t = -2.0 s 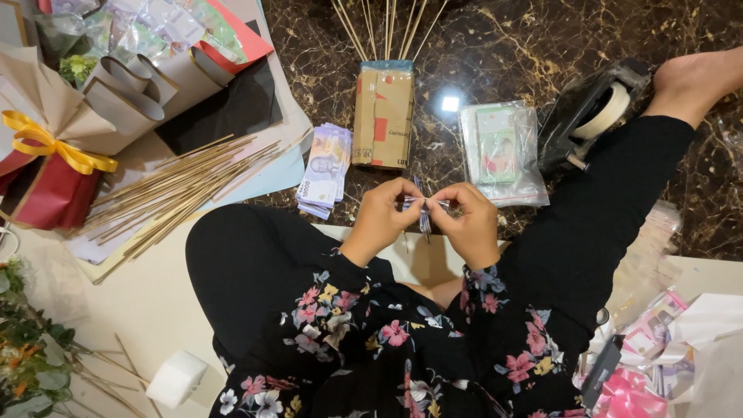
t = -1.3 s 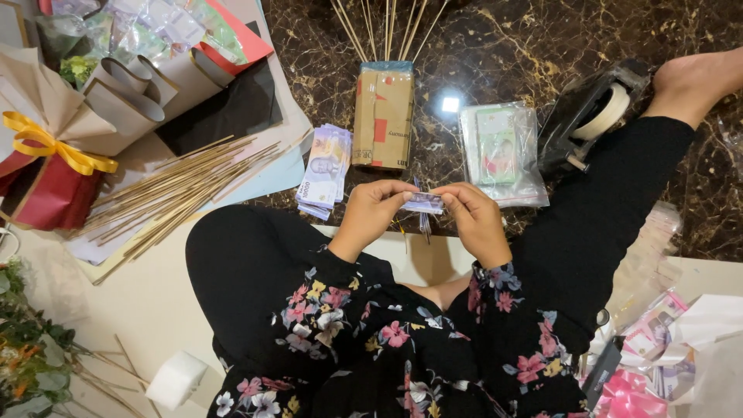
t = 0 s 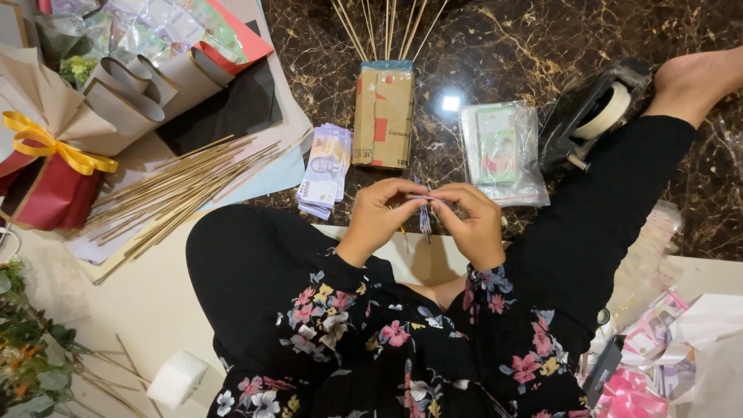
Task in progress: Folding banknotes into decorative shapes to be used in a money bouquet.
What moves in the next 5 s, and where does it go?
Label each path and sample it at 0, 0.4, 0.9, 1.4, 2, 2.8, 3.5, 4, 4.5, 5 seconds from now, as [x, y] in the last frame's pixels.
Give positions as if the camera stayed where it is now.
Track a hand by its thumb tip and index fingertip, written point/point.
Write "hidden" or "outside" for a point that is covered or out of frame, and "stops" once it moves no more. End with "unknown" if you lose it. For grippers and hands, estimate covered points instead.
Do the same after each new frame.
left hand: [426, 204]/[425, 191] [422, 203]/[417, 198] [416, 205]/[416, 180] [418, 203]/[414, 174] [414, 204]/[417, 195] [416, 188]/[413, 180] [425, 203]/[423, 192] [424, 197]/[411, 178] [429, 202]/[427, 191] [430, 204]/[427, 188]

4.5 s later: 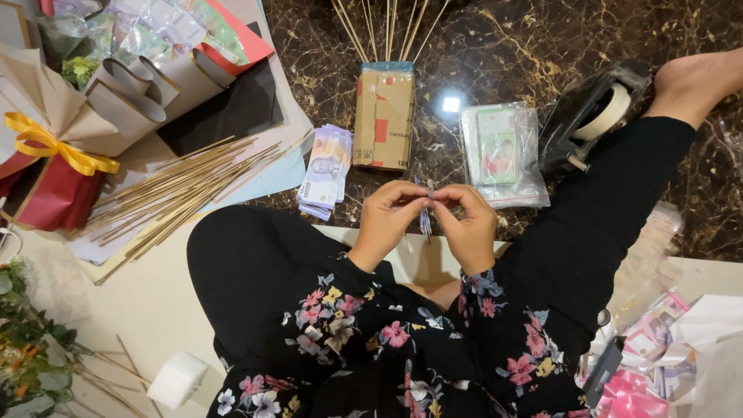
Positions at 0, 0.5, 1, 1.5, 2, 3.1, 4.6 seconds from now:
purple banknote: [428, 196] [430, 195] [428, 197] [425, 201] [427, 201] [415, 210] [415, 210]
left hand: [429, 202]/[427, 191] [430, 205]/[427, 189] [422, 199]/[420, 188] [423, 198]/[424, 190] [422, 202]/[422, 181] [410, 204]/[413, 192] [414, 201]/[414, 191]
right hand: [430, 202]/[435, 198] [430, 204]/[436, 195] [433, 203]/[440, 191] [435, 193]/[439, 180] [441, 192]/[439, 186] [430, 209]/[429, 197] [421, 204]/[422, 198]

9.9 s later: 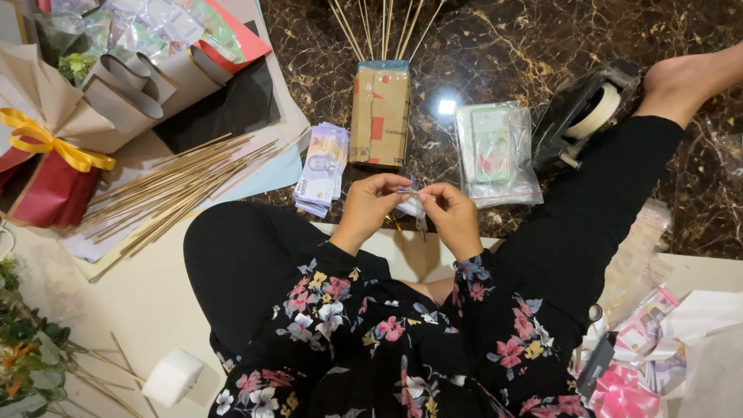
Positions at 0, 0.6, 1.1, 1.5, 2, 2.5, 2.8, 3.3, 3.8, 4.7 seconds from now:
left hand: [410, 199]/[408, 183] [416, 201]/[414, 192] [416, 203]/[415, 195] [418, 206]/[417, 195] [412, 203]/[414, 193] [411, 197]/[416, 188] [412, 199]/[415, 185] [412, 200]/[413, 195] [411, 200]/[409, 196] [405, 194]/[405, 188]

